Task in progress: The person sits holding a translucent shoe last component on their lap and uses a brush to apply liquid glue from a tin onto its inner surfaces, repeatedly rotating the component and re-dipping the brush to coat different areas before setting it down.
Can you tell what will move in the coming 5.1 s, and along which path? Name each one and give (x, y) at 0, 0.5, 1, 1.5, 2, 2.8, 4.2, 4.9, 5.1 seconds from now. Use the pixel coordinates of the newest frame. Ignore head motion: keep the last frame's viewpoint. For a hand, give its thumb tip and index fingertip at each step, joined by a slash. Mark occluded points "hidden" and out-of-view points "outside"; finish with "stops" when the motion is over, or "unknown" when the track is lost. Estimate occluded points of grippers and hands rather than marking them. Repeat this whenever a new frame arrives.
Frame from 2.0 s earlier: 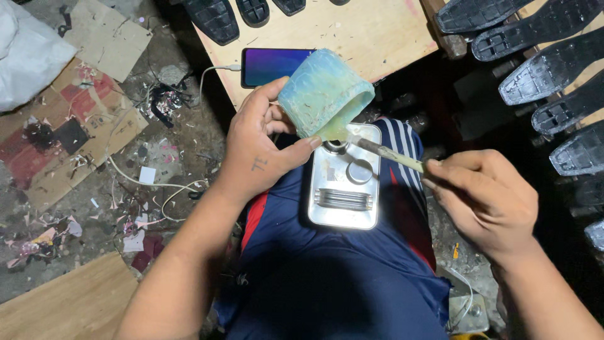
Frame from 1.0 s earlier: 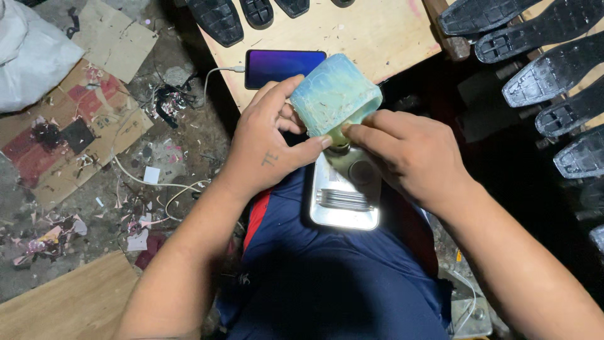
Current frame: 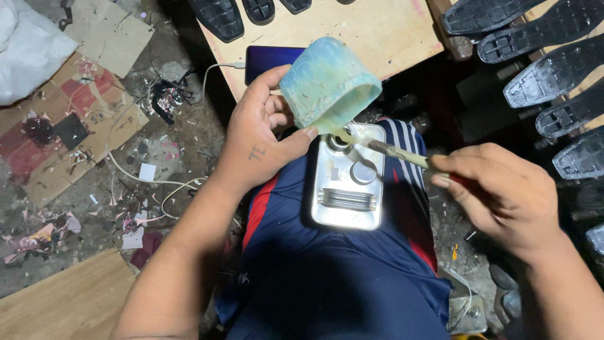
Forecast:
translucent blue-green plastic tub: (329, 86) (338, 100) (326, 89) (343, 95) (307, 62) (275, 102) (318, 151) (321, 161) (322, 161)
glue brush with red-tipped handle: (413, 158) (375, 123) (389, 154) (378, 149) (391, 148) (439, 151) (346, 134) (316, 171) (328, 187)
left hand: (312, 132)/(294, 70) (314, 147)/(303, 79) (313, 137)/(290, 77) (336, 146)/(312, 75) (296, 103)/(268, 54) (243, 133)/(244, 106) (298, 180)/(295, 135) (292, 178)/(310, 140) (298, 181)/(309, 139)
right hand: (437, 178)/(440, 159) (383, 138)/(382, 121) (410, 180)/(404, 162) (393, 172)/(389, 155) (402, 168)/(403, 150) (441, 155)/(450, 148) (352, 158)/(355, 141) (336, 195)/(326, 174) (356, 206)/(333, 188)

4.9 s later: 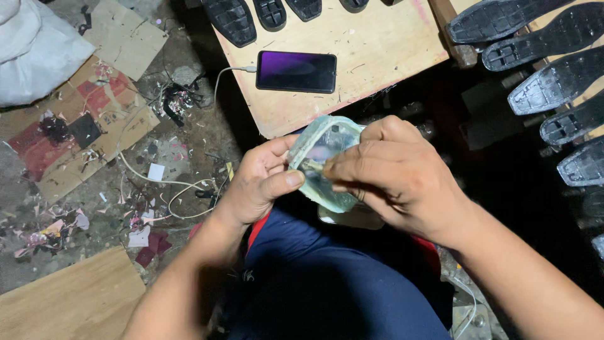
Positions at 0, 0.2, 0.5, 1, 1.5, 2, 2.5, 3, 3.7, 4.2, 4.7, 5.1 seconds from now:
translucent blue-green plastic tub: (327, 161) (328, 162) (332, 159) (334, 160) (338, 154) (336, 151) (332, 146) (328, 141) (337, 136) (329, 136) (339, 140) (340, 143)
glue brush with red-tipped handle: (323, 169) (333, 186) (345, 148) (333, 176) (356, 172) (345, 162) (365, 143) (355, 158) (369, 172) (376, 180) (372, 174) (354, 191)
left hand: (299, 178)/(317, 141) (304, 180)/(316, 141) (307, 181)/(315, 134) (304, 189)/(320, 138) (306, 173)/(316, 130) (308, 161)/(320, 132) (317, 176)/(310, 131) (303, 174)/(301, 122) (320, 181)/(311, 115) (314, 170)/(301, 118) (311, 177)/(311, 118) (312, 178)/(314, 121)
right hand: (342, 194)/(332, 172) (360, 206)/(339, 187) (366, 173)/(361, 153) (376, 201)/(347, 180) (369, 198)/(359, 171) (373, 188)/(350, 162) (365, 160)/(367, 145) (358, 175)/(361, 157) (371, 184)/(376, 168) (382, 202)/(389, 186) (378, 201)/(381, 185) (378, 225)/(359, 201)

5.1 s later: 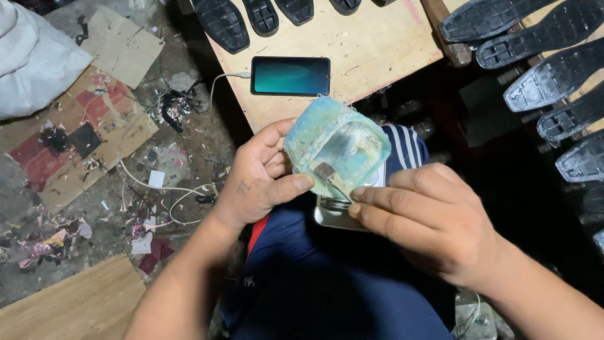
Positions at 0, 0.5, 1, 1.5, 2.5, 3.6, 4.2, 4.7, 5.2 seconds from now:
translucent blue-green plastic tub: (336, 146) (342, 145) (330, 123) (331, 121) (343, 137) (346, 135) (347, 134) (356, 143) (329, 119)
glue brush with red-tipped handle: (350, 195) (360, 170) (379, 172) (391, 189) (367, 195) (401, 176) (367, 195) (367, 178) (378, 192)
left hand: (309, 182)/(310, 125) (317, 186)/(316, 121) (309, 160)/(301, 107) (320, 172)/(299, 102) (327, 185)/(320, 111) (326, 187)/(317, 111) (333, 178)/(328, 112) (339, 196)/(340, 117) (317, 162)/(303, 100)
right hand: (375, 228)/(355, 205) (372, 192)/(373, 175) (389, 196)/(394, 177) (404, 203)/(413, 190) (389, 235)/(369, 211) (415, 196)/(428, 183) (387, 236)/(383, 221) (388, 198)/(377, 183) (399, 235)/(392, 214)

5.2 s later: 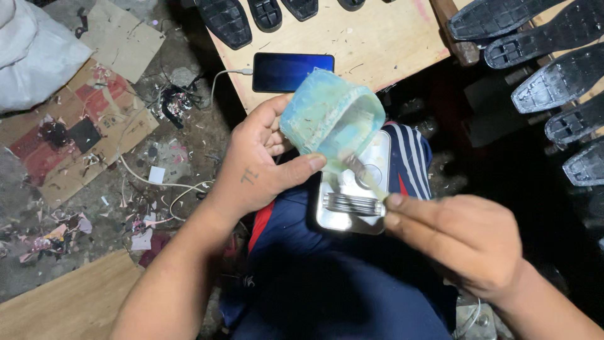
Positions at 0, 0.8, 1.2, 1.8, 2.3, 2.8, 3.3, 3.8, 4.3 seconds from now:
translucent blue-green plastic tub: (332, 118) (349, 133) (348, 128) (348, 127) (352, 134) (338, 123) (283, 73) (305, 95) (300, 101)
glue brush with red-tipped handle: (381, 194) (390, 173) (367, 193) (412, 161) (400, 173) (404, 174) (403, 161) (388, 158) (412, 153)
left hand: (320, 162)/(306, 98) (334, 184)/(324, 109) (338, 173)/(332, 105) (331, 173)/(323, 101) (329, 156)/(332, 109) (312, 133)/(317, 108) (243, 97)/(271, 88) (272, 116)/(280, 97) (279, 127)/(274, 100)
right hand: (402, 237)/(395, 217) (405, 189)/(413, 177) (395, 234)/(383, 214) (425, 179)/(429, 168) (422, 183)/(418, 169) (427, 184)/(426, 170) (424, 173)/(422, 162) (403, 174)/(400, 165) (435, 173)/(429, 158)

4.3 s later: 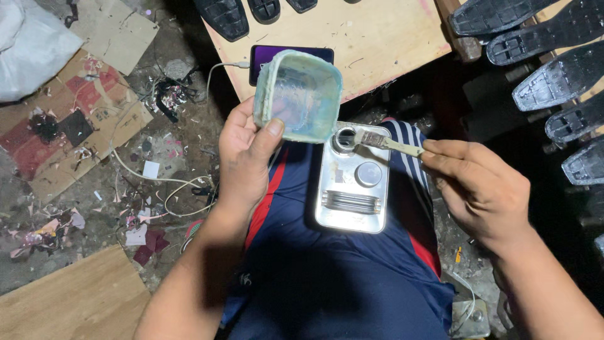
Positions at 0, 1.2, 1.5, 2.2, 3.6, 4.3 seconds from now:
translucent blue-green plastic tub: (298, 96) (295, 100) (289, 103) (298, 127) (287, 135) (265, 128)
glue brush with red-tipped handle: (412, 150) (396, 173) (410, 154) (510, 151) (391, 140) (390, 141)
round metal tin cap: (369, 174) (369, 174) (369, 174) (369, 174) (345, 139) (343, 133)
left hand: (277, 123)/(271, 95) (289, 134)/(262, 95) (279, 136)/(256, 98) (276, 167)/(262, 110) (252, 164)/(262, 122) (231, 153)/(246, 126)
right hand: (434, 171)/(428, 156) (411, 189)/(414, 178) (418, 171)/(420, 160) (514, 141)/(510, 133) (356, 157)/(339, 128) (336, 156)/(332, 122)

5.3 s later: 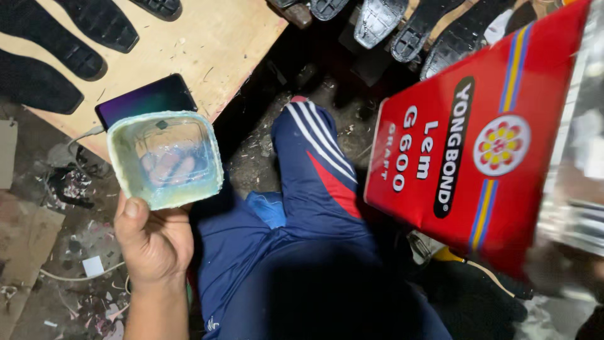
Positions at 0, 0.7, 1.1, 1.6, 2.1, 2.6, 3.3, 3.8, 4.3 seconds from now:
translucent blue-green plastic tub: (166, 159) (205, 156) (221, 152) (243, 160) (272, 155) (346, 180) (501, 112) outside hidden
glue brush with red-tipped handle: hidden hidden (396, 183) (398, 174) (400, 165) (441, 177) (549, 160) outside hidden
red and silver glue tin: (481, 146) (395, 167) (393, 175) (392, 180) (392, 178) (424, 174) stops
round metal tin cap: hidden (415, 149) (405, 160) hidden hidden hidden (412, 159) stops
left hand: (131, 200)/(149, 157) (167, 189)/(186, 158) (189, 182)/(200, 156) (215, 181)/(223, 158) (245, 167)/(252, 149) (308, 160)/(330, 168) (259, 145)/(307, 155) (186, 166)/(245, 168) (276, 170)/(251, 118)
right hand: (469, 237)/(474, 193) (381, 185)/(394, 165) (378, 195)/(391, 177) (395, 160)/(399, 150) (394, 161)/(396, 154) (413, 192)/(399, 144) (488, 158)/(530, 114) outside unknown

